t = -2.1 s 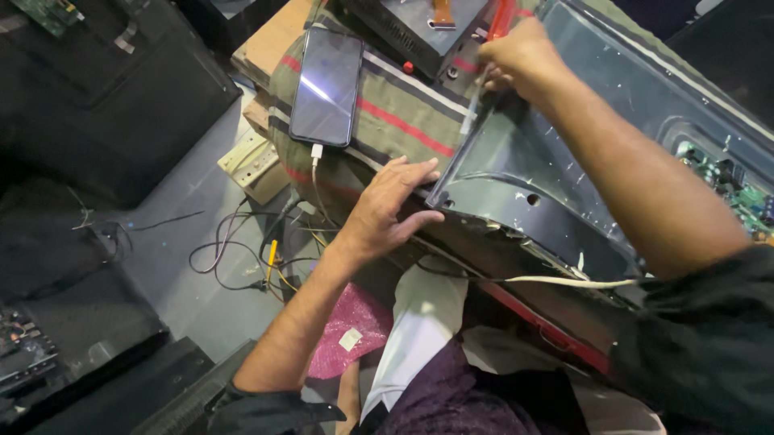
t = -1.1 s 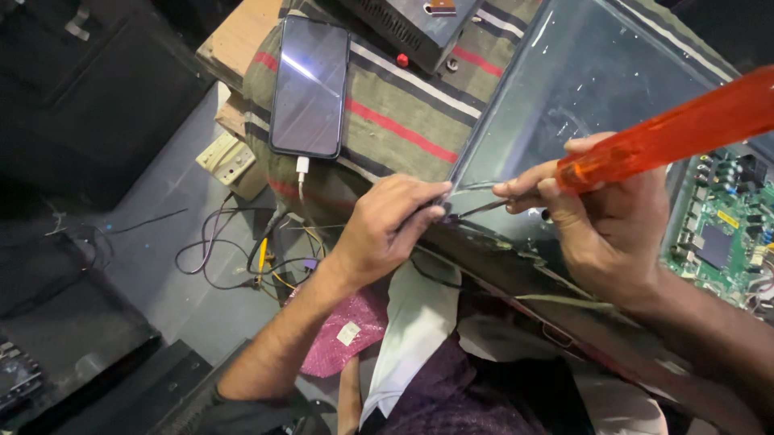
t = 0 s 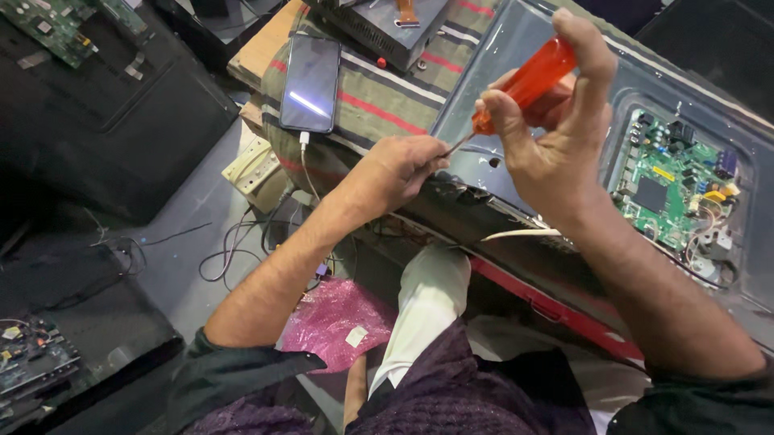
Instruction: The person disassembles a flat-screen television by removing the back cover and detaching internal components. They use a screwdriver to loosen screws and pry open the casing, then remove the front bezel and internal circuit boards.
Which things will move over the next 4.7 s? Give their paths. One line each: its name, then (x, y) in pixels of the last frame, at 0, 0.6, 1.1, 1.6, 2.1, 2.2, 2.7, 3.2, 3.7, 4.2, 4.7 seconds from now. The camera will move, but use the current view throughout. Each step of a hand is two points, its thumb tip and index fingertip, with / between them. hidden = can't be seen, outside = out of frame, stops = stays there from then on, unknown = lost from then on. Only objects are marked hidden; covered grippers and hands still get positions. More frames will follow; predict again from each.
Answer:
red-handled screwdriver: (490, 118) (456, 135) (450, 80) (415, 101) (418, 111) (430, 118) (433, 112) (449, 119) (459, 112) (486, 85) (492, 47)
left hand: (444, 165)/(444, 155) (446, 184)/(439, 175) (444, 170)/(452, 162) (442, 174)/(439, 165) (435, 176)/(435, 167) (436, 181)/(440, 172) (431, 182)/(429, 177) (425, 188)/(448, 170) (426, 175)/(428, 165) (423, 181)/(424, 168) (415, 98)/(408, 96)
right hand: (488, 94)/(566, 33) (517, 106)/(525, 76) (513, 90)/(514, 73) (442, 131)/(461, 85) (438, 155)/(447, 144) (444, 151)/(444, 152) (441, 152)/(440, 147) (449, 151)/(444, 146) (461, 142)/(449, 137) (487, 112)/(472, 106) (471, 51)/(472, 60)

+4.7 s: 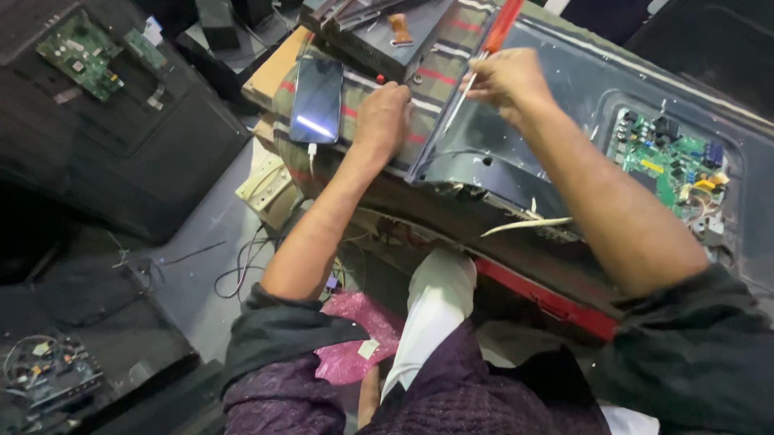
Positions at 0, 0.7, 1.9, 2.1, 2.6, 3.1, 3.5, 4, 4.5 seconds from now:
red-handled screwdriver: (489, 51) (440, 67) stops
long black plastic TV speaker cover: (580, 248) (619, 270) (674, 255) (683, 251) (670, 248) (654, 244) (657, 248) (666, 240) (668, 242)
left hand: (415, 100)/(409, 98) (452, 190)/(444, 133) (546, 181)/(501, 159) (556, 171)/(494, 172) (555, 161)/(484, 150) (545, 165)/(492, 146) (549, 159)/(497, 157) (543, 94)/(514, 112) (513, 140)/(511, 139)
right hand: (465, 52)/(466, 61) (577, 191)/(586, 147) outside outside outside outside outside outside outside

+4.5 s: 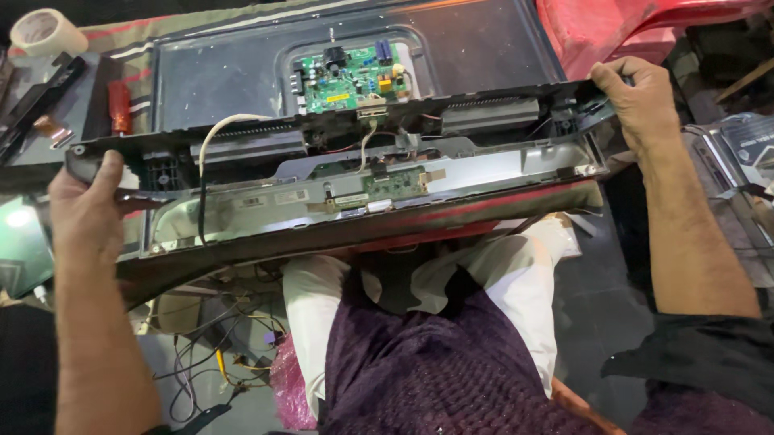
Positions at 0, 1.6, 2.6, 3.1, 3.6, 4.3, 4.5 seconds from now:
long black plastic TV speaker cover: (366, 133) (390, 90) hidden hidden hidden (370, 96) (370, 96)
left hand: (118, 157)/(120, 156) (123, 140)/(133, 137) (44, 210)/(58, 204) (55, 335)/(46, 334) (75, 331)/(58, 314) (89, 334)/(82, 318) (100, 339)/(83, 318)
right hand: (593, 70)/(595, 78) (589, 31)/(583, 41) unknown

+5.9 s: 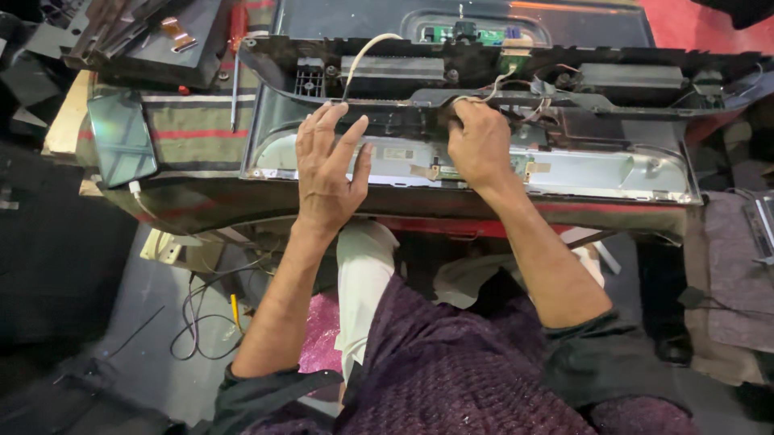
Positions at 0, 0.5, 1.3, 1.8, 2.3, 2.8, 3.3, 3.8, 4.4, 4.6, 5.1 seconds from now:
long black plastic TV speaker cover: (502, 76) (508, 77) (507, 74) (505, 71) (504, 84) (500, 73) (501, 77) (503, 72) (504, 83) (510, 81) (524, 66)
white and black power cord: (353, 66) (353, 66) (353, 66) (353, 66) (353, 66) (353, 66) (353, 66) (361, 79) (326, 33) (321, 70) (378, 133)
left hand: (365, 147)/(363, 118) (386, 106)/(385, 74) (497, 59)/(502, 37) (494, 51)/(506, 40) (444, 25)/(452, 6) (334, 46)/(328, 59) (321, 61)/(314, 67) (370, 122)/(357, 92) (284, 15)/(278, 16) (297, 53)/(292, 50) (200, 48)/(260, 82)
right hand: (452, 117)/(450, 112) (494, 143)/(498, 133) (601, 53)/(603, 52) (572, 31)/(573, 23) (591, 55)/(587, 45) (552, 54)/(555, 46) (487, 80)/(483, 77) (559, 112)/(581, 26) (552, 113)/(561, 46) (556, 111)/(565, 53) (569, 99)/(583, 36)

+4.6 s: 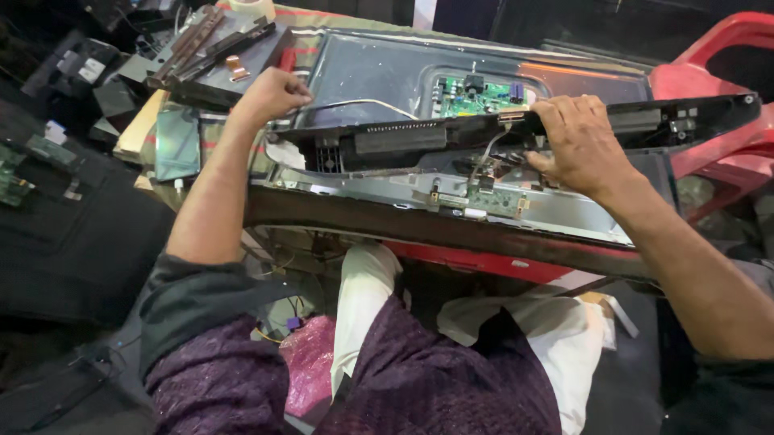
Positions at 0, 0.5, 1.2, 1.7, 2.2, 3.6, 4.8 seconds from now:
long black plastic TV speaker cover: (508, 130) (517, 116) (496, 149) (486, 149) (487, 152) (489, 148) (481, 146)
white and black power cord: (333, 105) (370, 158) stops
left hand: (317, 91)/(314, 89) (238, 81)/(281, 110) (350, 224)/(370, 178) (360, 249)/(372, 204) (374, 255)/(384, 211) (389, 269)/(392, 225) (392, 274)/(395, 231)
right hand: (530, 156)/(536, 108) (540, 146)/(548, 94) (521, 160)/(552, 108) (519, 161)/(519, 163) (511, 165)/(510, 164) (522, 163)/(524, 159) (530, 148)/(525, 158)

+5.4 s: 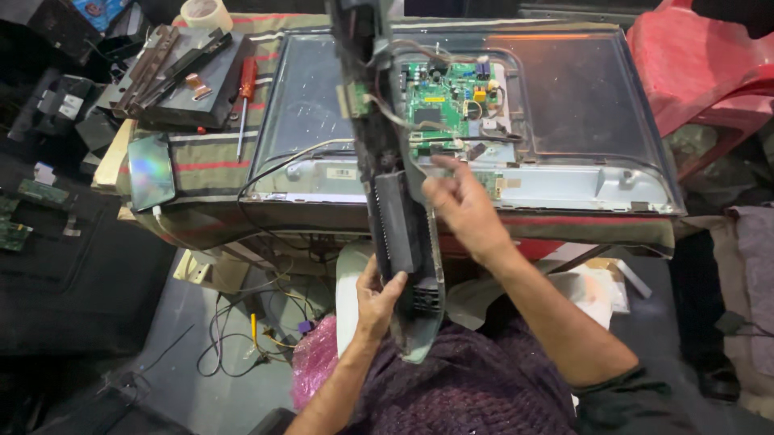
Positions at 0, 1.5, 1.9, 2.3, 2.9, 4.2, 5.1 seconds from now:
long black plastic TV speaker cover: (375, 127) (450, 248) (472, 109) (473, 100) (466, 97) (476, 96) (475, 102)
left hand: (405, 276)/(397, 247) (331, 255)/(344, 234) (362, 134)/(363, 136) (369, 149)/(374, 148) (348, 128)/(334, 100) (351, 148)/(338, 113) (350, 146)/(334, 110)
right hand: (427, 188)/(428, 161) (559, 242)/(553, 230) (604, 91)/(595, 79) (586, 76)/(575, 65) (544, 60)/(555, 52) (413, 125)/(448, 107) (402, 135)/(436, 105)

